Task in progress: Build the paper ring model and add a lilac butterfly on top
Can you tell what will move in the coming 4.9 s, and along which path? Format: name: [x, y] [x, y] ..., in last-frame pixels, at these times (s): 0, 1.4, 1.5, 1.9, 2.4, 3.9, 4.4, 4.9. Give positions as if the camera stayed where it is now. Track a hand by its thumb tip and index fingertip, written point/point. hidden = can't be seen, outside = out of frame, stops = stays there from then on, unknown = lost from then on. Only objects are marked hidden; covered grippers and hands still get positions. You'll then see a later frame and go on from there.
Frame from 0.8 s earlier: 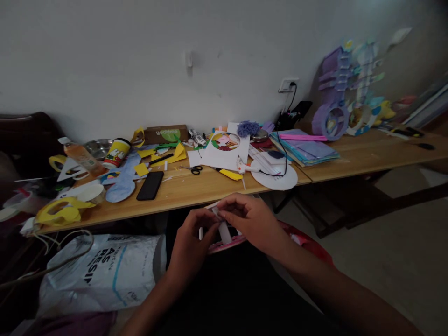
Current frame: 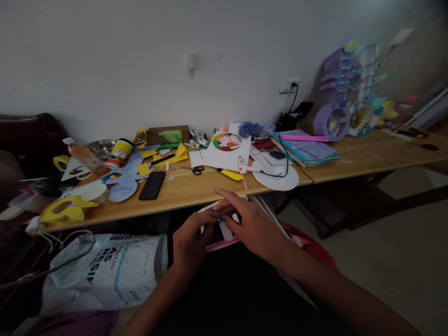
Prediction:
yellow and white paper ring model: [224, 229] [223, 223] [223, 223] [221, 221] [225, 225] [222, 236] [220, 244] [223, 236]
left hand: [211, 222]/[216, 221] [208, 217]/[209, 214] [209, 217]/[209, 214] [207, 221]/[211, 219] [212, 225]/[213, 211] [210, 254]/[216, 272] [198, 232]/[208, 235] [200, 225]/[213, 234]
right hand: [226, 216]/[214, 191] [223, 219]/[216, 207] [222, 220]/[215, 211] [218, 220]/[214, 221] [230, 222]/[224, 227] [224, 248]/[221, 254] [224, 251]/[222, 247] [230, 243]/[225, 242]

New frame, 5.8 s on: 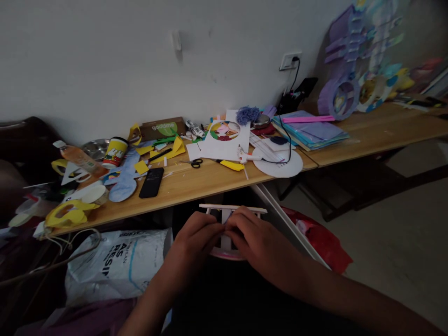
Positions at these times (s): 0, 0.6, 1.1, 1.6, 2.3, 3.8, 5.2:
yellow and white paper ring model: [228, 231] [229, 235] [225, 231] [228, 236] [227, 241] [229, 233] [229, 235]
left hand: [218, 232]/[227, 229] [226, 228]/[228, 238] [213, 235]/[223, 230] [215, 238]/[223, 230] [219, 233]/[222, 225] [223, 232]/[217, 233] [214, 233]/[224, 230]
right hand: [231, 230]/[226, 235] [237, 241]/[229, 243] [231, 236]/[222, 233] [231, 237]/[227, 236] [229, 241]/[224, 239] [234, 228]/[226, 229] [235, 241]/[218, 233]

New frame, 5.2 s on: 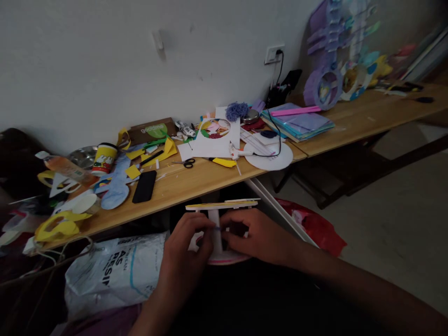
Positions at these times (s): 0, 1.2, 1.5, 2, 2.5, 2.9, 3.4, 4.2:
left hand: [205, 232]/[214, 228] [205, 228]/[206, 228] [204, 232]/[210, 224] [204, 230]/[206, 226] [204, 233]/[208, 232] [207, 237]/[208, 240] [209, 233]/[202, 241] [210, 227]/[217, 230]
right hand: [226, 237]/[209, 231] [224, 225]/[217, 226] [226, 231]/[218, 228] [222, 223]/[215, 228] [221, 226]/[214, 228] [222, 230]/[217, 232] [225, 236]/[222, 237] [231, 221]/[220, 223]

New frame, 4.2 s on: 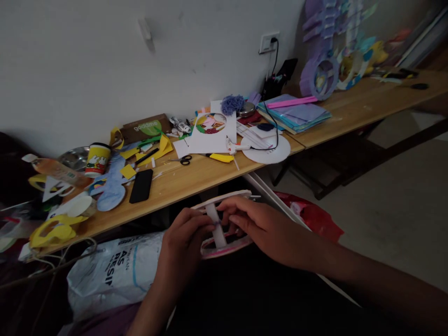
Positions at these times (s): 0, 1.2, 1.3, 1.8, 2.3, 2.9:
yellow and white paper ring model: [222, 227] [218, 222] [217, 222] [214, 219] [209, 218] [213, 209]
left hand: [208, 224]/[216, 226] [213, 223]/[214, 220] [215, 225]/[218, 225] [210, 225]/[217, 230] [210, 231]/[211, 242] [207, 235]/[218, 237]
right hand: [231, 218]/[219, 220] [215, 221]/[211, 224] [217, 218]/[213, 226] [227, 221]/[216, 232] [228, 229]/[217, 237] [223, 235]/[217, 240]

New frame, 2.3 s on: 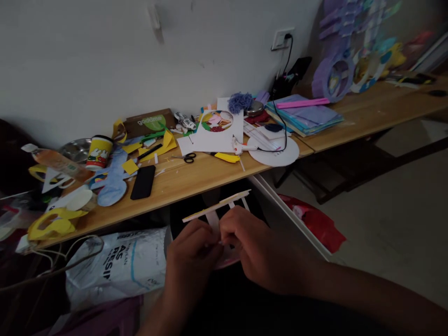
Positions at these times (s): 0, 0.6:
yellow and white paper ring model: [218, 224] [221, 214]
left hand: [218, 237]/[219, 250] [214, 242]/[226, 244]

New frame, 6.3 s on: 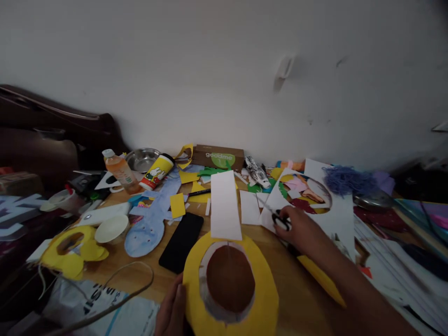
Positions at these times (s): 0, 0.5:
right hand: [274, 227]/[276, 222] [284, 222]/[284, 220]

